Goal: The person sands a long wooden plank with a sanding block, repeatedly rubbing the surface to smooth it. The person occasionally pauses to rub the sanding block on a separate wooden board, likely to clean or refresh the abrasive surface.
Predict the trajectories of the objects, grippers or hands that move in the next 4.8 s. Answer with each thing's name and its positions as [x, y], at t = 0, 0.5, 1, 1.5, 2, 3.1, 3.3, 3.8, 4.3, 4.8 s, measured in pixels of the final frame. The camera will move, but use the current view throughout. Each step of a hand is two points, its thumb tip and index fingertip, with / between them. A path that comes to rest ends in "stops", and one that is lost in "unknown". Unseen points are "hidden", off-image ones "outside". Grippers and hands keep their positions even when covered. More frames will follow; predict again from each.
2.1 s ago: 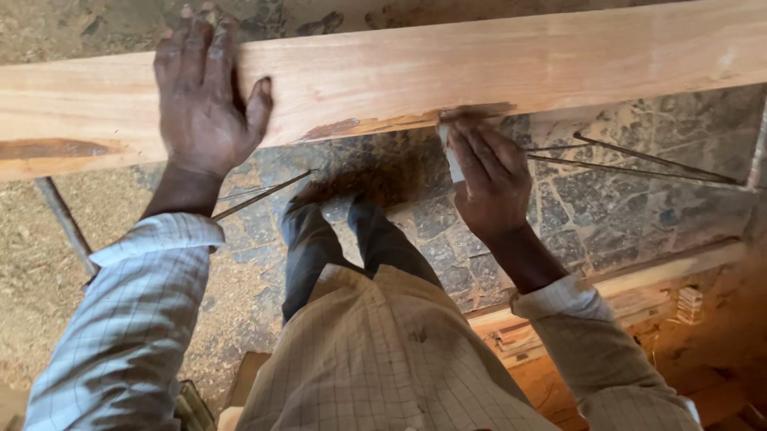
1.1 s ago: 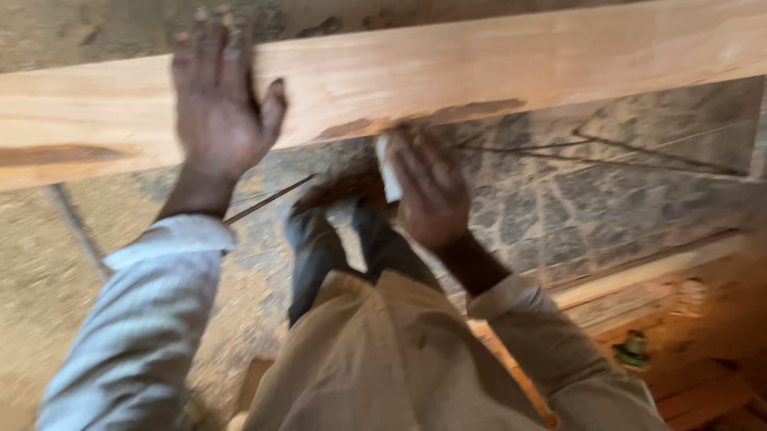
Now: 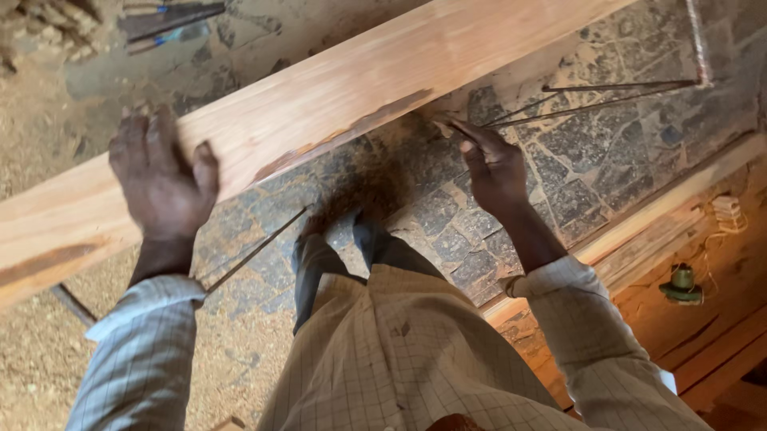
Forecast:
flat metal putty scraper: [453, 128] [501, 138] [588, 96] [600, 31] [621, 16] [640, 0] [618, 30] outside [589, 60] [577, 65]
left hand: [201, 142]/[163, 111] [188, 150]/[159, 123] [214, 121]/[168, 84] outside outside outside outside outside outside outside
right hand: [466, 142]/[459, 122] [509, 146]/[501, 132] [601, 94]/[586, 82] [612, 37]/[606, 17] [640, 20]/outside outside [627, 22]/[618, 14] [651, 21]/outside [602, 57]/[590, 44] [596, 62]/[582, 51]

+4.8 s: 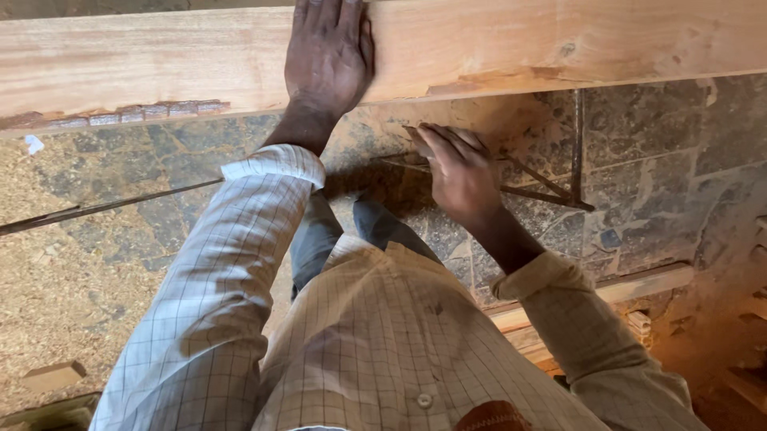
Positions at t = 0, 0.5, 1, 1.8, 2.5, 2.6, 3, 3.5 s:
flat metal putty scraper: [417, 138] [590, 100] [552, 116] [588, 120] [674, 137] [695, 119] [682, 85] [699, 128]
left hand: [362, 22]/outside [366, 13]/outside [362, 23]/outside [365, 21]/outside [383, 26]/outside [386, 27]/outside [388, 38]/outside [378, 34]/outside
right hand: [434, 141]/[428, 125] [597, 117]/[596, 97] [545, 142]/[538, 128] [604, 138]/[601, 122] [666, 154]/[688, 128] [687, 139]/[713, 112] [662, 108]/[684, 84] [702, 123]/[712, 106]

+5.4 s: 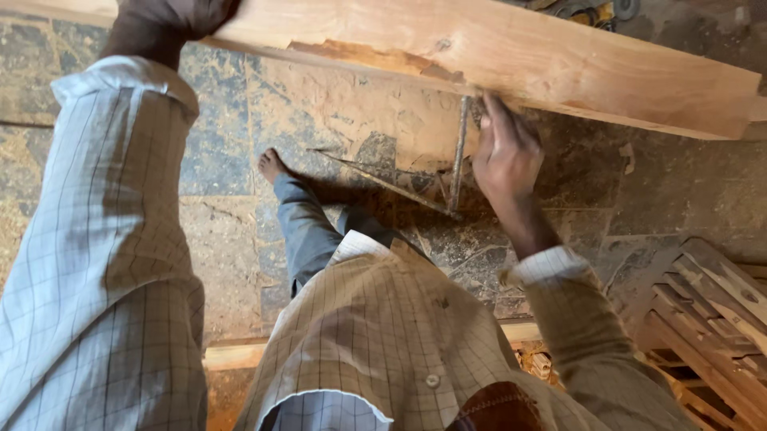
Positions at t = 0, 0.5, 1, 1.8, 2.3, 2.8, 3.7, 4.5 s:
long wooden plank: [348, 34] [348, 34] [348, 34] [348, 34] [348, 34] [348, 34] outside outside
flat metal putty scraper: [485, 104] [345, 120] [507, 150] [534, 117] [347, 101] [327, 130] [336, 78] outside
right hand: [483, 115]/[482, 95] [363, 127]/[358, 100] [524, 153]/[521, 139] [548, 124]/[547, 103] [355, 101]/[346, 94] [346, 136]/[345, 122] [335, 107]/[337, 82] outside

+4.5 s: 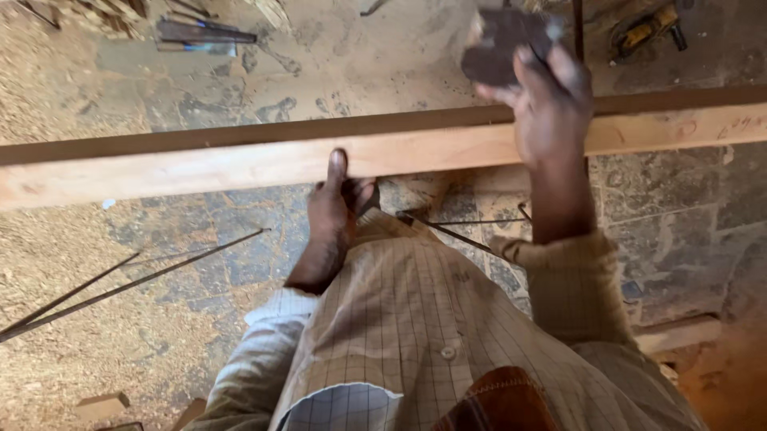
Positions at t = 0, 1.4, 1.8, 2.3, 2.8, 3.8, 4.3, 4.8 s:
long wooden plank: [294, 156] [303, 133] [294, 129] [301, 131] [288, 132] outside stops
flat metal putty scraper: [509, 48] [466, 89] [456, 127] [416, 126] [452, 139] [355, 265] [73, 380] outside
left hand: [336, 152]/[356, 165] [339, 126]/[345, 147] [336, 127]/[341, 144] [336, 130]/[346, 150] [346, 131]/[361, 150] [262, 343]/[268, 331] outside outside
right hand: [527, 58]/[518, 37] [464, 94]/[467, 92] [468, 158]/[456, 128] [417, 153]/[414, 130] [465, 146]/[450, 131] [357, 265]/[352, 251] [68, 388]/[80, 369] outside

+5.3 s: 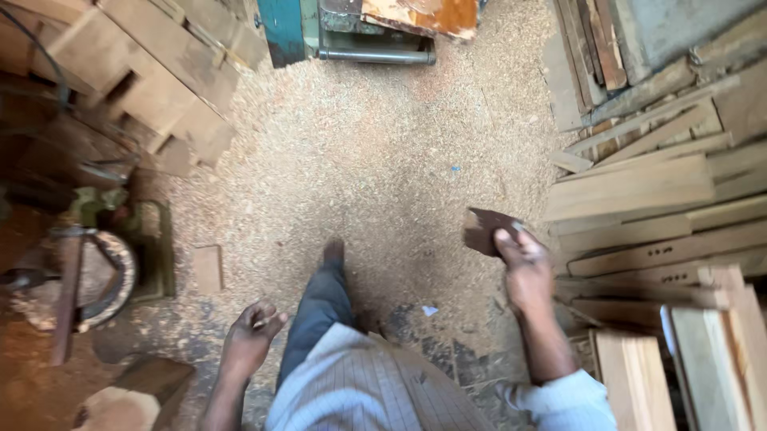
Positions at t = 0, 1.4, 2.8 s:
flat metal putty scraper: [490, 232] [449, 2] [446, 10]
left hand: [283, 317]/[269, 311] [471, 81]/[443, 69] [478, 80]/[451, 68]
right hand: [498, 232]/[491, 224] outside outside

